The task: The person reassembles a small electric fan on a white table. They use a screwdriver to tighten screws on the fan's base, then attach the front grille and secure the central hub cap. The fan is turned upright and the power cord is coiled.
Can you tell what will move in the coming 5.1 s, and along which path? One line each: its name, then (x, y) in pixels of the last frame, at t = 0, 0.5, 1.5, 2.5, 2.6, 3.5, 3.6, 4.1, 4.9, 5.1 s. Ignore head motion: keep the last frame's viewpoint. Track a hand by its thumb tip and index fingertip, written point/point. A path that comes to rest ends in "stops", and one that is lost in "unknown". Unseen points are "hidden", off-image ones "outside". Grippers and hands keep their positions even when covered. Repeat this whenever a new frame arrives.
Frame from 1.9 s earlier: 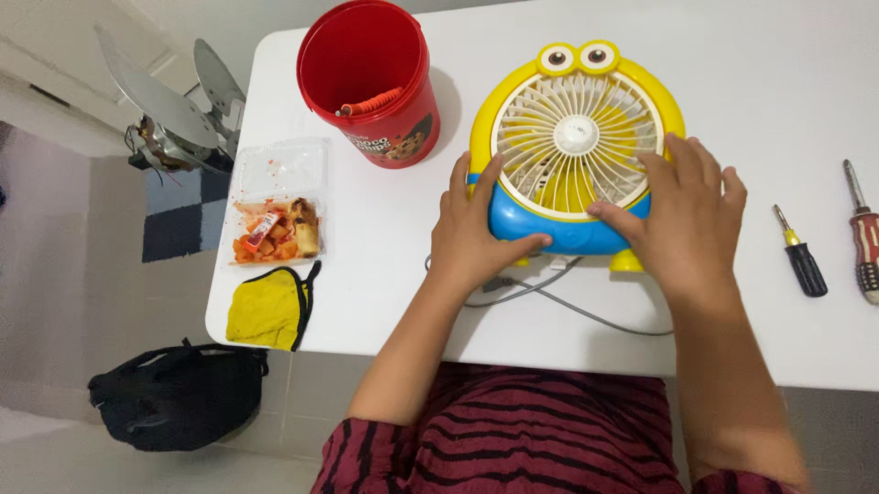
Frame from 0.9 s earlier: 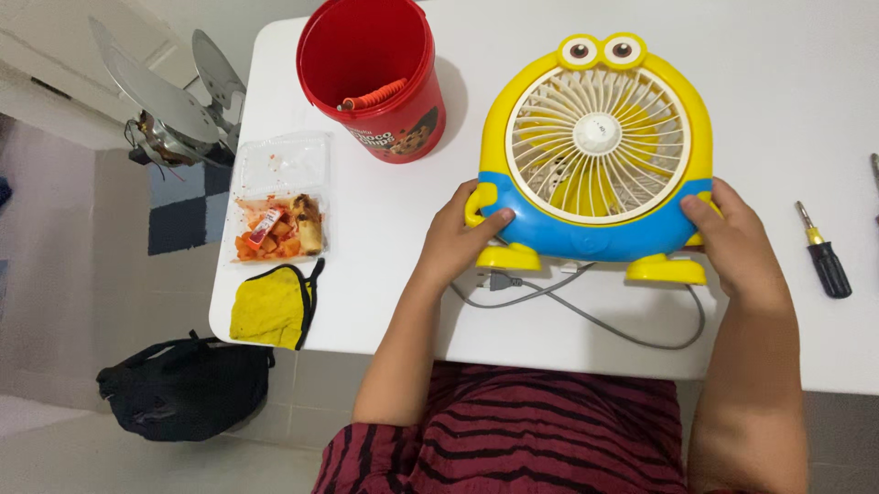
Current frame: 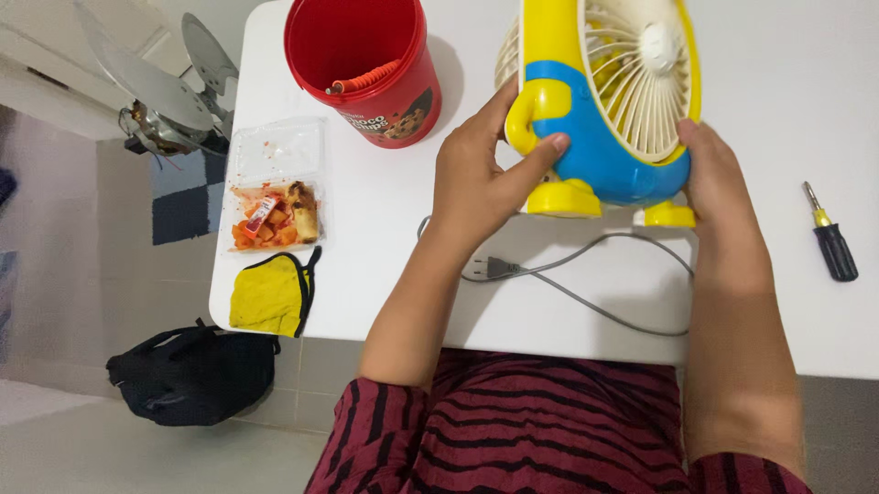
yellow and blue Minion fan: (611, 85) (645, 81) (625, 104) stops
gray power cord with plug: (563, 281) (563, 281) (537, 252) (452, 246) (448, 231) (380, 251) (387, 264) (400, 256) (378, 267) (409, 248)
left hand: (555, 151)/(529, 84) (512, 177)/(509, 118) (514, 259)/(509, 218) (442, 244)/(438, 242) (446, 234)/(446, 236) (420, 266)/(420, 252) (450, 281)/(450, 274) (460, 266)/(464, 259) (302, 250)/(340, 273) (445, 277)/(423, 261)
right hand: (688, 123)/(667, 122) (685, 134)/(739, 76) (604, 263)/(628, 217) (510, 267)/(510, 241) (507, 242)/(506, 225) (507, 251)/(503, 238) (503, 258)/(504, 246) (504, 262)/(505, 256) (509, 279)/(505, 275) (538, 246)/(525, 238)

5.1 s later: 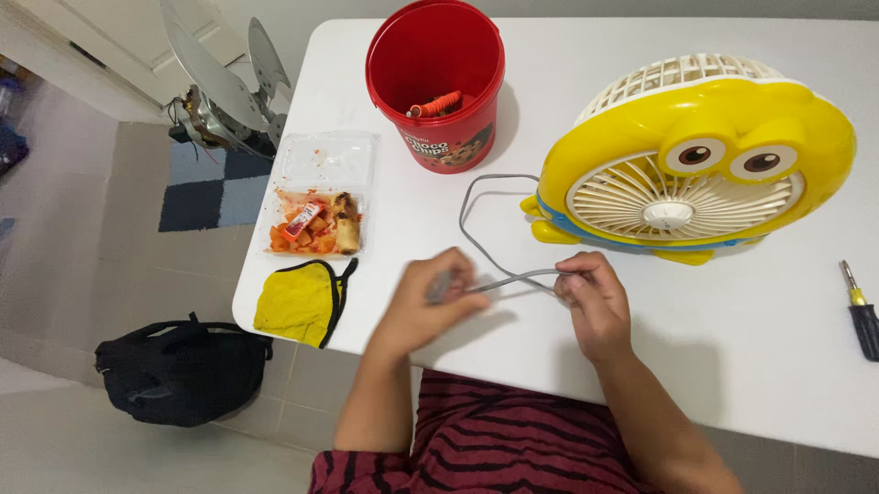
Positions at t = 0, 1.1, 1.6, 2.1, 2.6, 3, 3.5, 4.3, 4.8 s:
yellow and blue Minion fan: (687, 165) (687, 165) (687, 165) (687, 165) (687, 165) (686, 164) (685, 173) (709, 190) (695, 211)
gray power cord with plug: (494, 274) (428, 281) (451, 261) (465, 232) (472, 209) (503, 169) (561, 247) (501, 267) (534, 230)
left hand: (488, 303)/(465, 284) (400, 248)/(417, 280) (469, 253)/(463, 256) (479, 236)/(473, 241) (475, 180)/(495, 176) (522, 147)/(519, 162) (597, 256)/(596, 249) (505, 235)/(502, 242) (559, 192)/(556, 162)
right hand: (570, 283)/(560, 274) (488, 270)/(483, 254) (479, 240)/(479, 226) (485, 230)/(486, 207) (497, 224)/(486, 197) (750, 216)/(847, 189) (748, 205)/(791, 171) (790, 274)/(818, 215) (802, 237)/(798, 196)

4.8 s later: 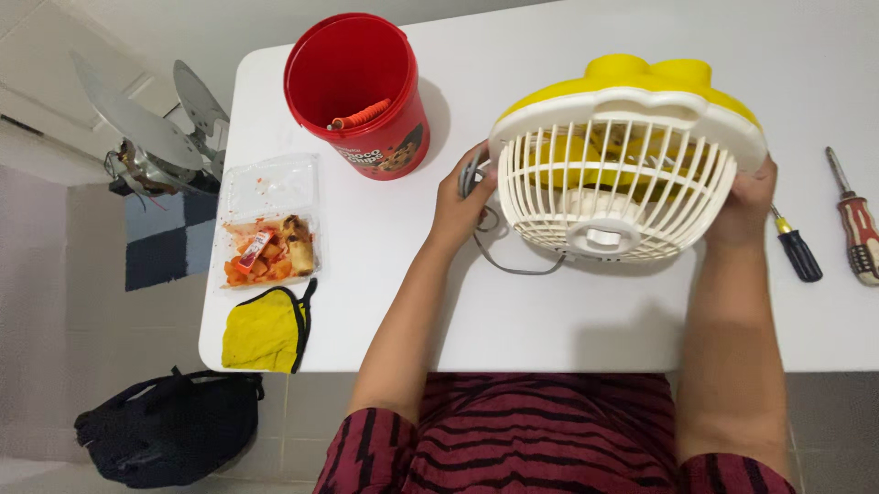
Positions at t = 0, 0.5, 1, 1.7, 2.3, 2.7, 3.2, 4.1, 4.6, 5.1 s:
yellow and blue Minion fan: (625, 165) (619, 154) (588, 171) (579, 167) (579, 173) (609, 122) (638, 100) (573, 85) (569, 103) (577, 104)
gray power cord with plug: (483, 213) (477, 211) (469, 222) (471, 223) (470, 224) (467, 178) (503, 139) (497, 187) hidden hidden
left hand: (497, 172)/(492, 145) (484, 163)/(484, 154) (484, 175)/(484, 203) (487, 190)/(483, 201) (485, 185)/(479, 182) (485, 133)/(479, 117) (528, 68)/(520, 54) (495, 147)/(492, 135) (481, 89)/(490, 100) (494, 94)/(509, 98)
right hand: (722, 169)/(714, 132) (719, 152)/(693, 144) (695, 155)/(664, 165) (672, 152)/(665, 144) (672, 154)/(653, 144) (721, 139)/(735, 104) (731, 162)/(763, 133) (584, 198)/(625, 175) (505, 218)/(529, 171) (608, 147)/(662, 72)

